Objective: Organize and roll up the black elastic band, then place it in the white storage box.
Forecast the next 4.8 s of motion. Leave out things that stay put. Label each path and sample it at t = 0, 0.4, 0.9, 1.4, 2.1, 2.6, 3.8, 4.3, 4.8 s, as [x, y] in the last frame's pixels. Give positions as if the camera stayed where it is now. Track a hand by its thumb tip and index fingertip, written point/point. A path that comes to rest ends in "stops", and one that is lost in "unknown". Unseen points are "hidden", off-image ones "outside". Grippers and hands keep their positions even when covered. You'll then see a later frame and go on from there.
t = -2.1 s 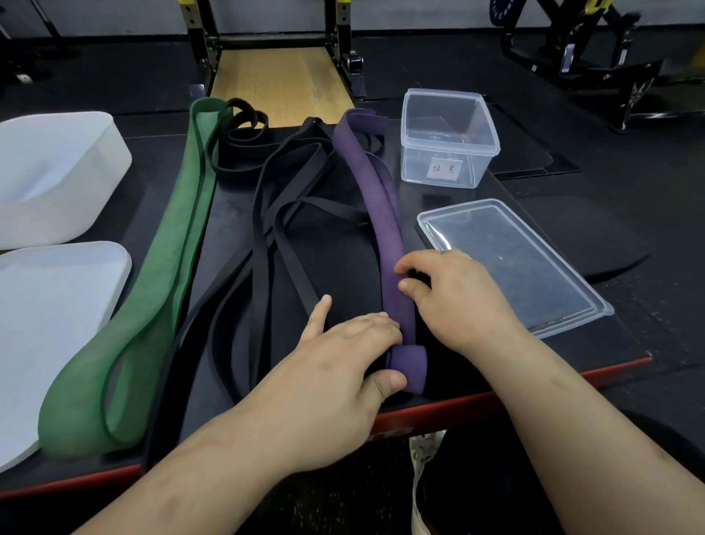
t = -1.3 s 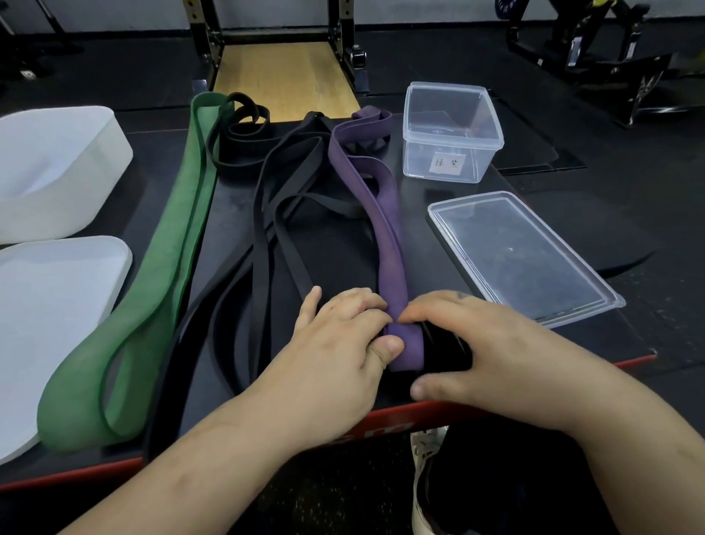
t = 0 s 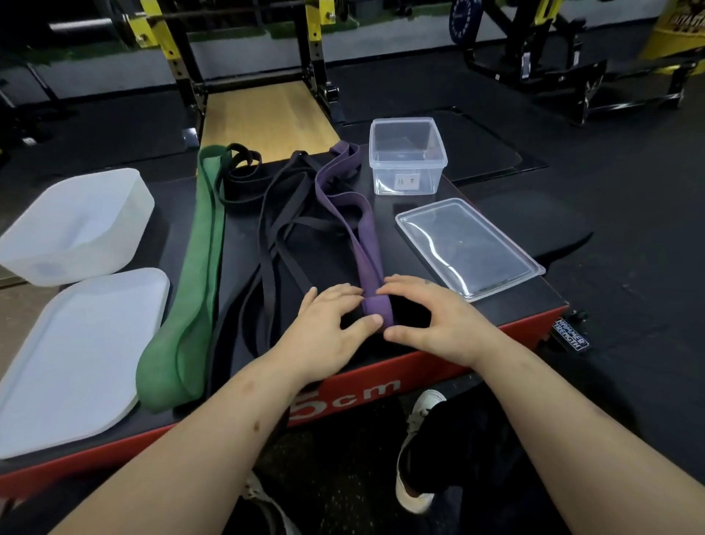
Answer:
left hand: [376, 313]/[369, 290] [378, 312]/[373, 290] [380, 320]/[373, 285] [380, 314]/[373, 285] [386, 316]/[372, 271] [390, 316]/[378, 285] stops
right hand: [384, 335]/[376, 291] [386, 328]/[378, 289] [387, 317]/[378, 289] [387, 315]/[378, 285] [387, 313]/[381, 279] [388, 309]/[379, 289] [385, 312]/[379, 297] [363, 210]/[368, 212] [360, 196]/[363, 199]

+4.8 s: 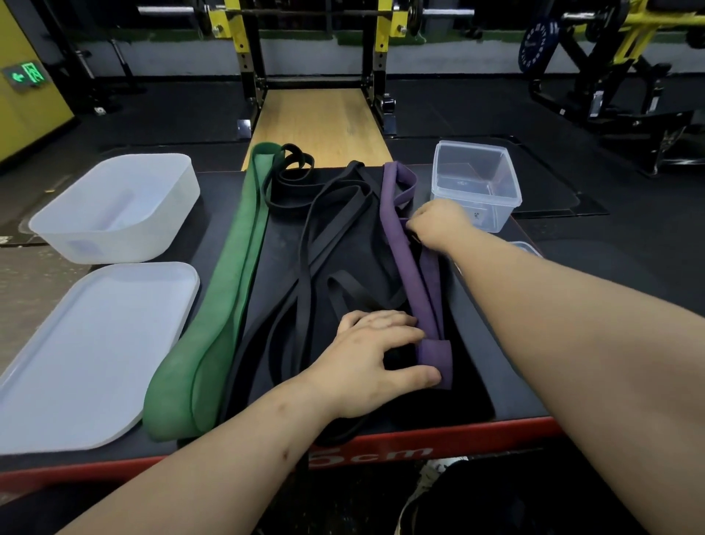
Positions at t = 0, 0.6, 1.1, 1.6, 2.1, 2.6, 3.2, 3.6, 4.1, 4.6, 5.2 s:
purple elastic band: [411, 278] [416, 279] [426, 278] [423, 276] [426, 279] [427, 279] [433, 285] [430, 284] [426, 285] [424, 278] [436, 285]
long black elastic band: [337, 278] [337, 278] [337, 278] [337, 278] [337, 278] [337, 278] [337, 278] [348, 301] [243, 269] [292, 261] [305, 227]
left hand: [436, 371]/[429, 329] [436, 370]/[430, 330] [436, 371]/[431, 330] [433, 368]/[428, 327] [434, 370]/[429, 327] [443, 369]/[435, 323] [439, 346]/[426, 307] [358, 276]/[342, 291] [230, 248]/[217, 249] [329, 217]/[333, 210] [430, 222]/[428, 232]
right hand: [415, 222]/[417, 225] [395, 204]/[410, 228] [406, 207]/[407, 210] [422, 211]/[410, 184] [438, 260]/[443, 236] [468, 398]/[447, 328] [446, 397]/[445, 341] [448, 396]/[448, 338] [457, 397]/[447, 338] [451, 400]/[447, 339] [450, 404]/[443, 349]

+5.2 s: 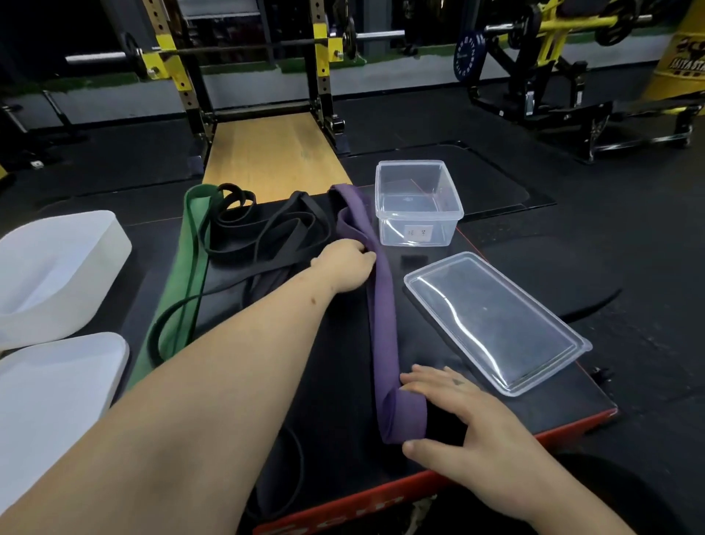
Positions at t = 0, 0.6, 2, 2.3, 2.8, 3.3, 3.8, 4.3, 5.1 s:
purple elastic band: [383, 318] [374, 315] [360, 326] [360, 329] [357, 329] [362, 328] [367, 324] [363, 329] [377, 329]
long black elastic band: [226, 285] [262, 282] [197, 306] stops
left hand: [374, 249]/[374, 258] [291, 262]/[272, 235] [389, 454]/[376, 378] [387, 451]/[372, 385] [383, 460]/[370, 376] [383, 450]/[368, 380] [383, 458]/[375, 372] [381, 452]/[369, 379] [389, 457]/[382, 382]
right hand: [405, 455]/[394, 391] [406, 455]/[393, 392] [388, 437]/[373, 389] [393, 456]/[383, 388] [387, 446]/[382, 380] [391, 458]/[380, 384] [390, 439]/[381, 380] [392, 473]/[380, 395] [396, 436]/[386, 417]

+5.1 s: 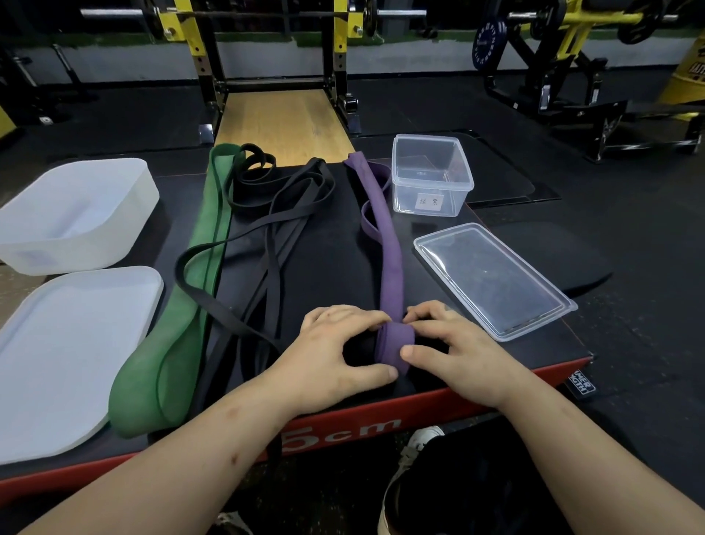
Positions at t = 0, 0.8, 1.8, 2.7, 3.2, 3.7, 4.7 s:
purple elastic band: [392, 268] [393, 266] [389, 264] [377, 271] [383, 268] [383, 269] [390, 270]
left hand: [396, 371]/[393, 314] [398, 370]/[391, 306] [395, 369]/[387, 295] [404, 379]/[390, 312] stops
right hand: [403, 353]/[393, 346] [402, 358]/[392, 323] [399, 362]/[397, 310] [407, 365]/[394, 321] stops

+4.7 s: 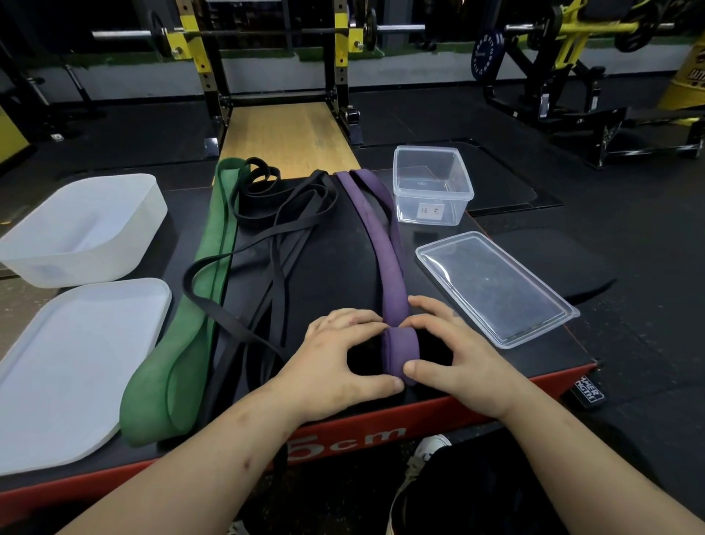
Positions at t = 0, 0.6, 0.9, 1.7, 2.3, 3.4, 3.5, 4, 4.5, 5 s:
left hand: [402, 380]/[392, 320] [406, 378]/[395, 326] [405, 380]/[391, 339] [398, 381]/[387, 319] [399, 376]/[391, 330] [399, 367]/[391, 336] [401, 367]/[392, 332] [402, 391]/[395, 313] [406, 391]/[393, 335] [406, 378]/[393, 329]
right hand: [406, 371]/[397, 332] [404, 358]/[395, 324] [409, 386]/[400, 317] [407, 372]/[395, 328] [404, 385]/[397, 333] [405, 390]/[398, 324] [406, 391]/[402, 326] [406, 374]/[399, 323] [408, 370]/[396, 339] [411, 366]/[398, 321]

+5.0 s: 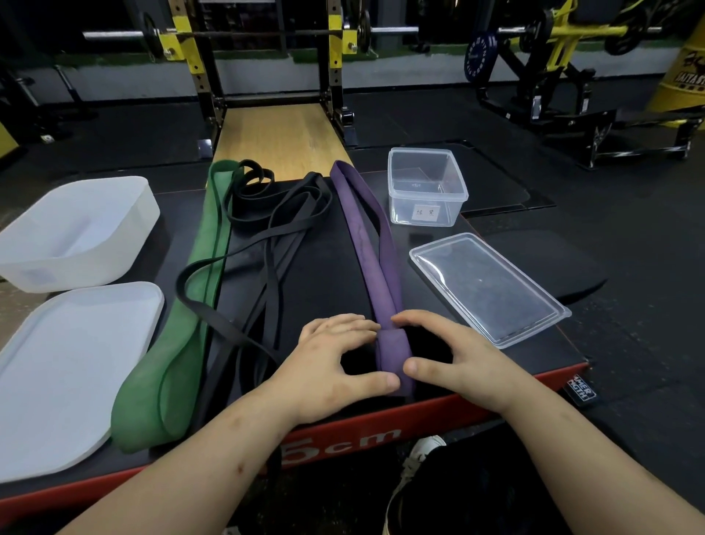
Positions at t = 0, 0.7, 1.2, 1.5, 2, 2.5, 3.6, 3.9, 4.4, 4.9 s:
purple elastic band: [380, 289] [381, 289] [381, 296] [382, 295] [380, 296] [376, 295] [364, 290] stops
right hand: [405, 368]/[392, 323] [406, 394]/[398, 323] [410, 396]/[396, 332] [412, 398]/[393, 336] [407, 292]/[404, 291] [379, 291]/[382, 285] [378, 287]/[355, 262] [361, 272]/[367, 266] [364, 262]/[366, 234] [363, 262]/[358, 239]

